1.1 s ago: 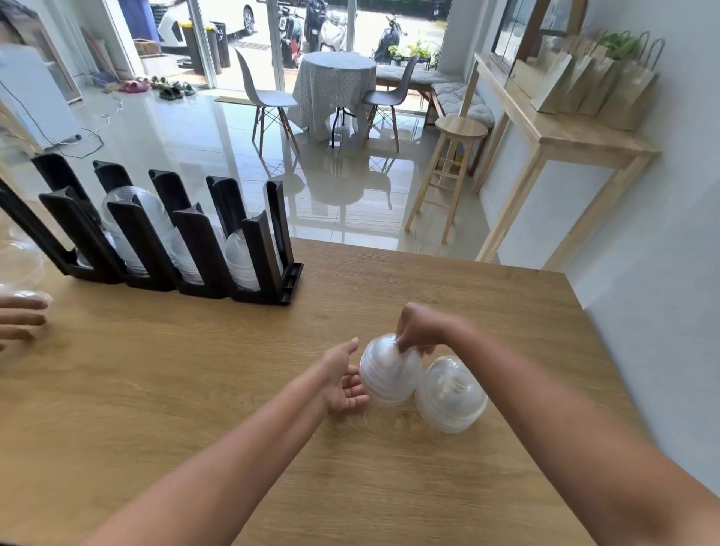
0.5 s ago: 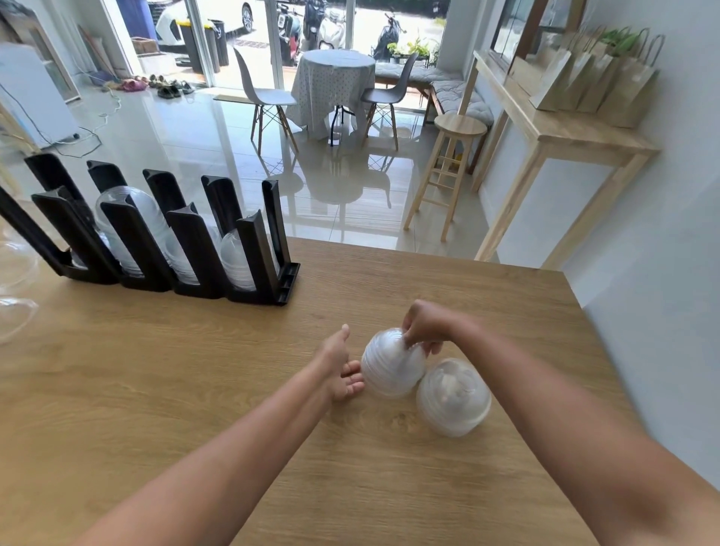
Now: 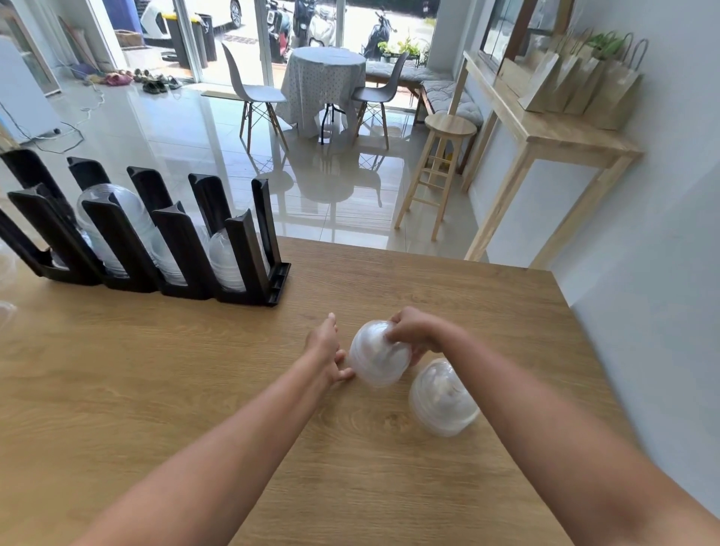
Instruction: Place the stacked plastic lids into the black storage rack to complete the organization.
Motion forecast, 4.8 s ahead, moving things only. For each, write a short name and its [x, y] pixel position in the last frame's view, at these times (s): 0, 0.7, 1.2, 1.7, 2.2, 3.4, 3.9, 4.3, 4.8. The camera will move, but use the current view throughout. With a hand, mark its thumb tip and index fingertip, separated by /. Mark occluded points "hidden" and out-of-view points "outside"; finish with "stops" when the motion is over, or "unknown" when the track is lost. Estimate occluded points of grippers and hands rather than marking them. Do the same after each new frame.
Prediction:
stack of clear plastic dome lids: [378, 353] [382, 341] [374, 347] [347, 335] [250, 274] [148, 175] [160, 201] [165, 225] [167, 231]
left hand: [335, 317]/[343, 328] [357, 334]/[361, 344] [353, 350]/[355, 354] [330, 341]/[335, 339] [209, 299]/[219, 292] [133, 200]/[141, 197] [145, 224]/[150, 226] [157, 243]/[165, 251] [159, 255]/[166, 260]
right hand: [388, 341]/[389, 339] [393, 334]/[400, 323] [393, 335]/[398, 326] [361, 304]/[364, 326] [251, 238]/[264, 257] [118, 145]/[131, 146] [124, 181]/[143, 177] [135, 208]/[158, 202] [145, 213]/[165, 203]

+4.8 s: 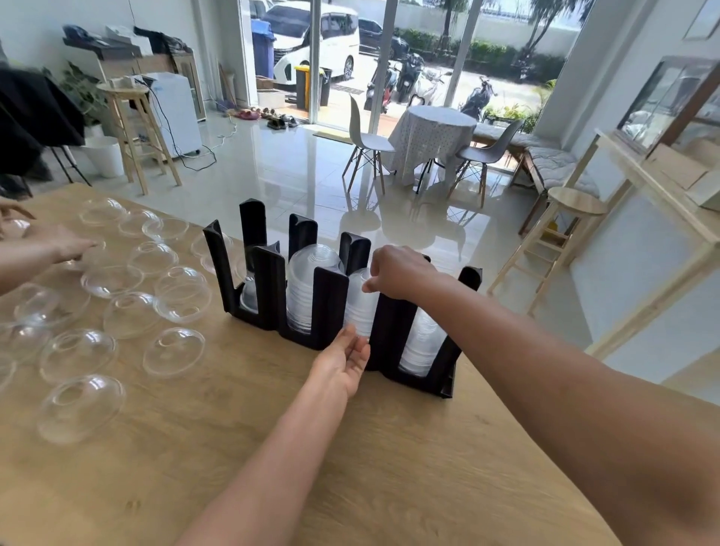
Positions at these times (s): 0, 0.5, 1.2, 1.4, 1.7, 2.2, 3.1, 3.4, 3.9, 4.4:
stack of clear plastic dome lids: outside outside outside outside outside outside [599, 379] [494, 245] [429, 276] [421, 309]
left hand: [358, 327]/[359, 330] [381, 366]/[380, 370] outside outside outside outside outside/[669, 384] [552, 263]/[527, 244] [463, 272]/[447, 267] [467, 293]/[452, 280]
right hand: [363, 286]/[378, 277] [426, 273]/[420, 276] outside outside outside outside [711, 433]/[706, 439] [556, 274]/[555, 279] [475, 281]/[473, 286] [459, 319]/[462, 323]

